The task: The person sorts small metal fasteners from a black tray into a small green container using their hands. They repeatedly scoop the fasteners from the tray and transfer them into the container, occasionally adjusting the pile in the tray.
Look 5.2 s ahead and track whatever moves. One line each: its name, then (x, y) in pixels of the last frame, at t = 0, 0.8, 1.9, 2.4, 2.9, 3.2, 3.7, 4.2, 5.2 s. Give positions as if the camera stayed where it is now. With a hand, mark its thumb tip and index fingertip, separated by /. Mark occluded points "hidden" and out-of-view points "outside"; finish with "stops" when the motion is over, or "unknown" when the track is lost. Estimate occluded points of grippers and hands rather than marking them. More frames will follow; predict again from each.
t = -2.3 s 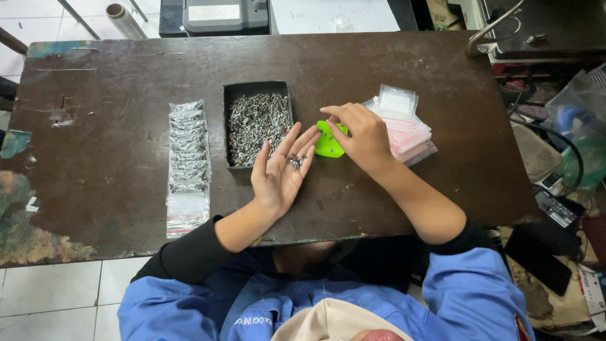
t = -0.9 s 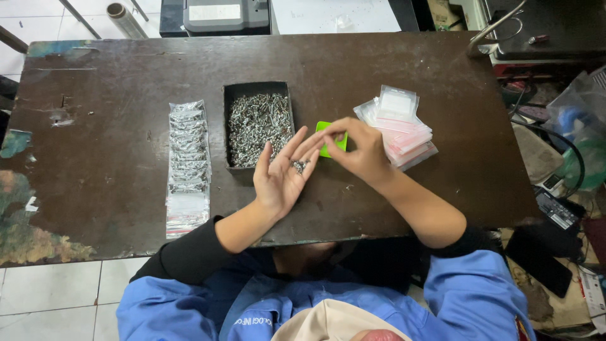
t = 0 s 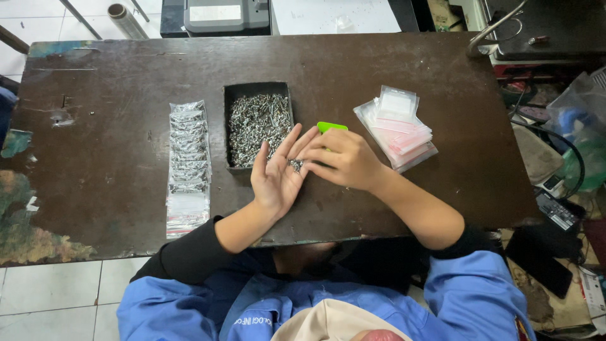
left hand: (261, 142)/(302, 124) (261, 142)/(301, 124) (265, 145)/(304, 128) (261, 143)/(302, 125) (262, 143)/(303, 125) (262, 142)/(302, 126) (272, 148)/(308, 135) (269, 143)/(311, 131) (265, 143)/(306, 127)
right hand: (303, 161)/(304, 157) (330, 118)/(335, 120) (301, 167)/(299, 160) (328, 122)/(330, 116) (329, 124)/(325, 123) (317, 141)/(312, 134) (303, 169)/(304, 164) (313, 151)/(314, 142) (324, 129)/(331, 103)

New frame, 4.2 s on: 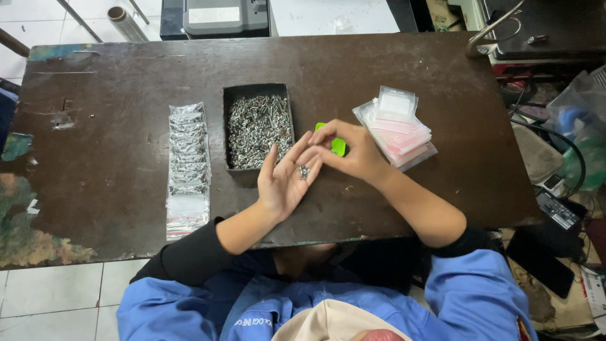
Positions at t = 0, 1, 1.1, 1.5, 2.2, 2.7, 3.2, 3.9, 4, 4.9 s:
right hand: (312, 151)/(313, 142) (323, 129)/(330, 103) (328, 124)/(338, 95) (299, 174)/(298, 167) (311, 156)/(312, 152) (328, 125)/(323, 121) (327, 128)/(320, 125) (302, 169)/(297, 167) (301, 167)/(296, 166) (330, 122)/(322, 114)

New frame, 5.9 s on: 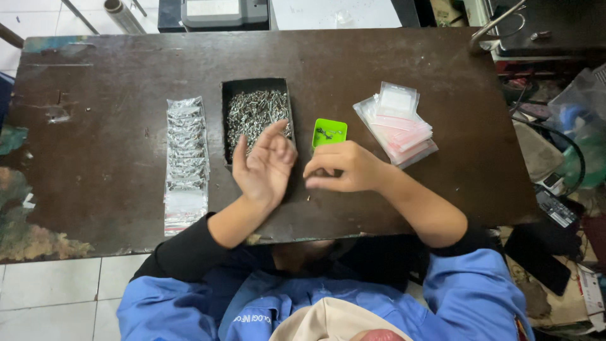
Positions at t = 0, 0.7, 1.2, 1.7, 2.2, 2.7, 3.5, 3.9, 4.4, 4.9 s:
handful of small metal fasteners: (284, 153) (278, 151) (279, 151) (291, 157) (299, 167) (295, 163) (294, 166) (297, 169) (298, 168) (295, 164)
left hand: (237, 137)/(284, 120) (235, 136)/(278, 125) (244, 137)/(274, 119) (247, 139)/(285, 115) (268, 142)/(311, 126) (261, 140)/(306, 124) (263, 140)/(304, 122) (266, 142)/(306, 125) (268, 142)/(308, 125) (259, 140)/(300, 123)
right hand: (307, 184)/(304, 176) (298, 194)/(295, 192) (327, 122)/(326, 117) (302, 155)/(297, 147) (301, 161)/(300, 159) (330, 125)/(331, 124) (297, 166)/(294, 163) (299, 167)/(296, 161) (298, 167)/(297, 162) (326, 126)/(324, 119)

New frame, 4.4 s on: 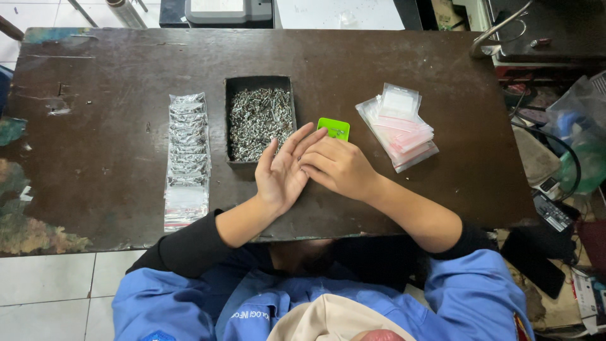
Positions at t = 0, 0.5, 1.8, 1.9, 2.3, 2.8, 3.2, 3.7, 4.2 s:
left hand: (272, 140)/(312, 124) (264, 137)/(305, 121) (264, 138)/(301, 117) (261, 138)/(300, 117) (256, 135)/(295, 114) (262, 140)/(304, 122) stops
right hand: (302, 165)/(300, 161) (330, 125)/(329, 118) (309, 151)/(310, 148) (320, 137)/(322, 134) (325, 127)/(333, 126) (303, 175)/(298, 171) (301, 171)/(296, 168) (302, 169)/(295, 166) (307, 162)/(297, 161)

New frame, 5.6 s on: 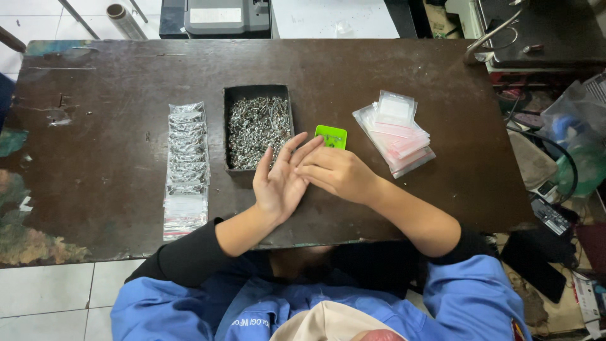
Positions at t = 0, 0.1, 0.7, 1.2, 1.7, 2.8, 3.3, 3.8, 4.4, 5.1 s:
left hand: (266, 148)/(306, 132) (267, 149)/(307, 133) (267, 148)/(307, 132) (263, 146)/(304, 131) (255, 144)/(293, 126) (263, 146)/(305, 130) (260, 144)/(301, 129) (259, 144)/(299, 128) (260, 146)/(299, 129) (266, 146)/(305, 131)
right hand: (303, 173)/(300, 171) (302, 173)/(298, 170) (303, 171)/(300, 168) (324, 140)/(319, 134) (316, 149)/(310, 146) (304, 168)/(299, 166) (323, 139)/(318, 134) (325, 134)/(322, 124) (301, 172)/(299, 169) (304, 170)/(303, 168)

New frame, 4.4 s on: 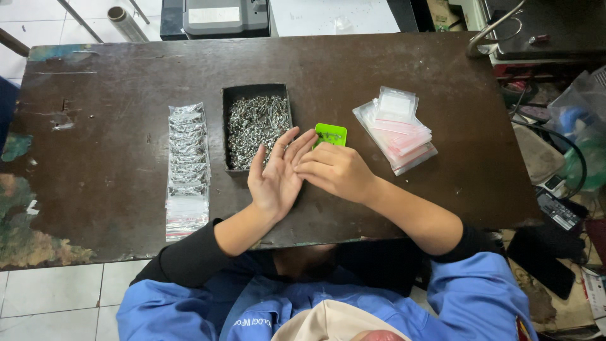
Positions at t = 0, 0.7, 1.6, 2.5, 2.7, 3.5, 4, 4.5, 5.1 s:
left hand: (257, 147)/(297, 128) (263, 146)/(303, 130) (253, 146)/(293, 126) (256, 147)/(295, 126) (262, 139)/(288, 122) (279, 147)/(275, 129) (282, 148)/(274, 139) (284, 143)/(271, 145) (276, 136)/(272, 132)
right hand: (299, 172)/(298, 169) (302, 170)/(301, 167) (301, 161)/(298, 153) (301, 160)/(303, 150) (326, 129)/(328, 124) (327, 129)/(335, 100) (326, 131)/(326, 109) (323, 138)/(316, 120) (317, 143)/(312, 132)

